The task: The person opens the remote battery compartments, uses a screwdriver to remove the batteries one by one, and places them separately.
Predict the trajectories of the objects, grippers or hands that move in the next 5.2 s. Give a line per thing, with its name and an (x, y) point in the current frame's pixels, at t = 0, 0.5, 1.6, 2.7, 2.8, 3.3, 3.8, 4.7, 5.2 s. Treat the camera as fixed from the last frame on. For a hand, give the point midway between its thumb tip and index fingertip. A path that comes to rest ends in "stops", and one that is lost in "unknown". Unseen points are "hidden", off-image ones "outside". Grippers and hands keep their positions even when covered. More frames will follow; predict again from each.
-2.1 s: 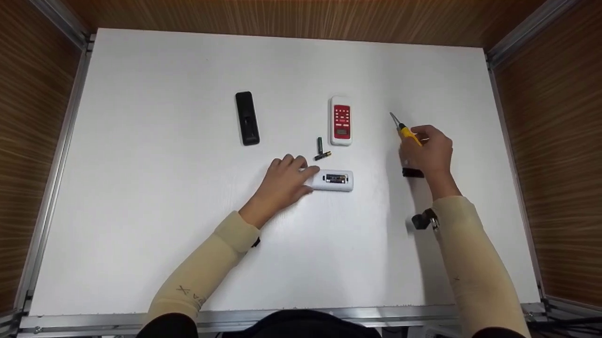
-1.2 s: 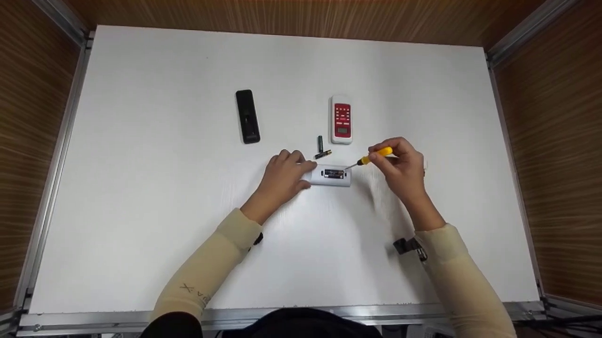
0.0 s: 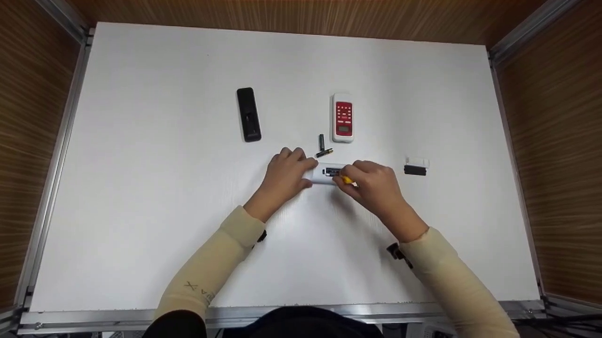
yellow-handled screwdriver: (345, 179) (350, 196) (347, 178) (362, 177) (359, 176) (360, 174) (348, 173) (355, 179) (352, 185)
black battery with copper end: (333, 175) (324, 175) (324, 163) (333, 155) stops
right hand: (345, 175) (350, 192) (345, 174) (361, 174) (360, 173) (358, 170) (349, 169) (354, 176) (353, 182)

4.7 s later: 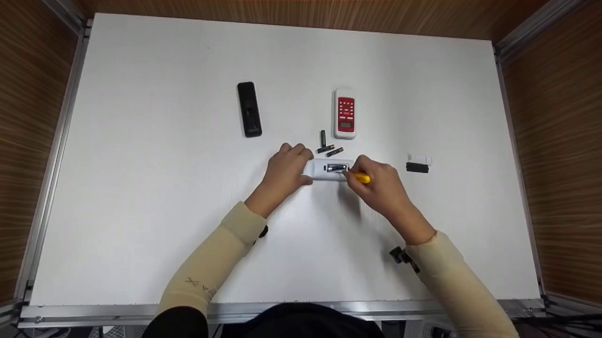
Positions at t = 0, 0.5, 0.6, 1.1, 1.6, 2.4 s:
yellow-handled screwdriver: (357, 176) (353, 182) (353, 183) (358, 181) (365, 176) (372, 176)
dark blue and silver battery: (336, 168) (336, 166) (337, 166) (340, 165) (343, 150) (343, 150)
right hand: (356, 173) (355, 179) (354, 180) (359, 177) (367, 172) (373, 171)

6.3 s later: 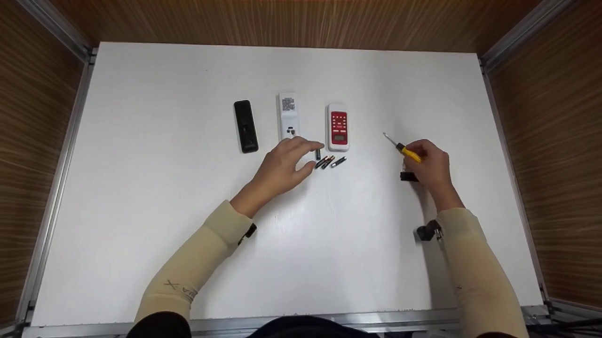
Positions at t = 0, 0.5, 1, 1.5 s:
left hand: (323, 152) (336, 140) (356, 135) (360, 135)

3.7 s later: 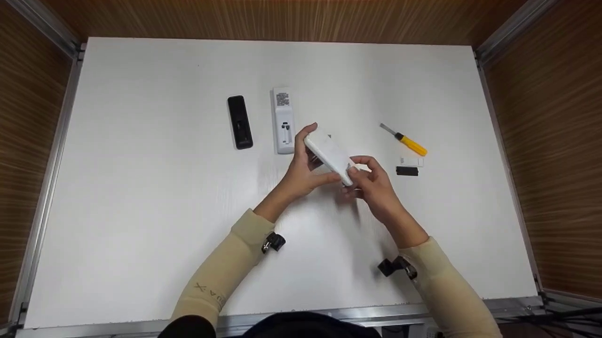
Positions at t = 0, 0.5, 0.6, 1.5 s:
white remote with red face: (330, 158) (333, 163) (333, 165) (343, 172)
white square battery cover: (315, 141) (312, 156) (312, 159) (332, 194)
left hand: (335, 147) (330, 153) (331, 157) (348, 162)
right hand: (354, 162) (358, 160) (357, 160) (360, 139)

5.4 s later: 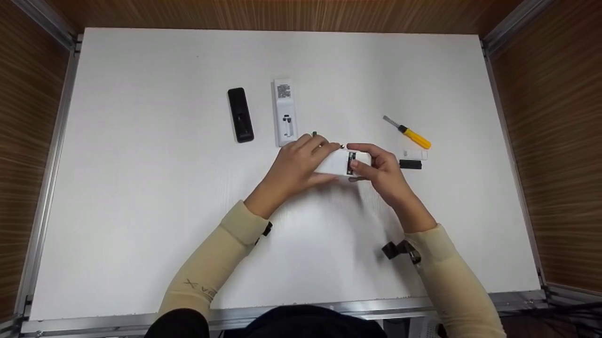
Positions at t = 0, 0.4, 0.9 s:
white remote with red face: (332, 161) (324, 161) (319, 164)
white square battery cover: (364, 162) (376, 161) (402, 155)
right hand: (354, 153) (369, 153) (403, 153)

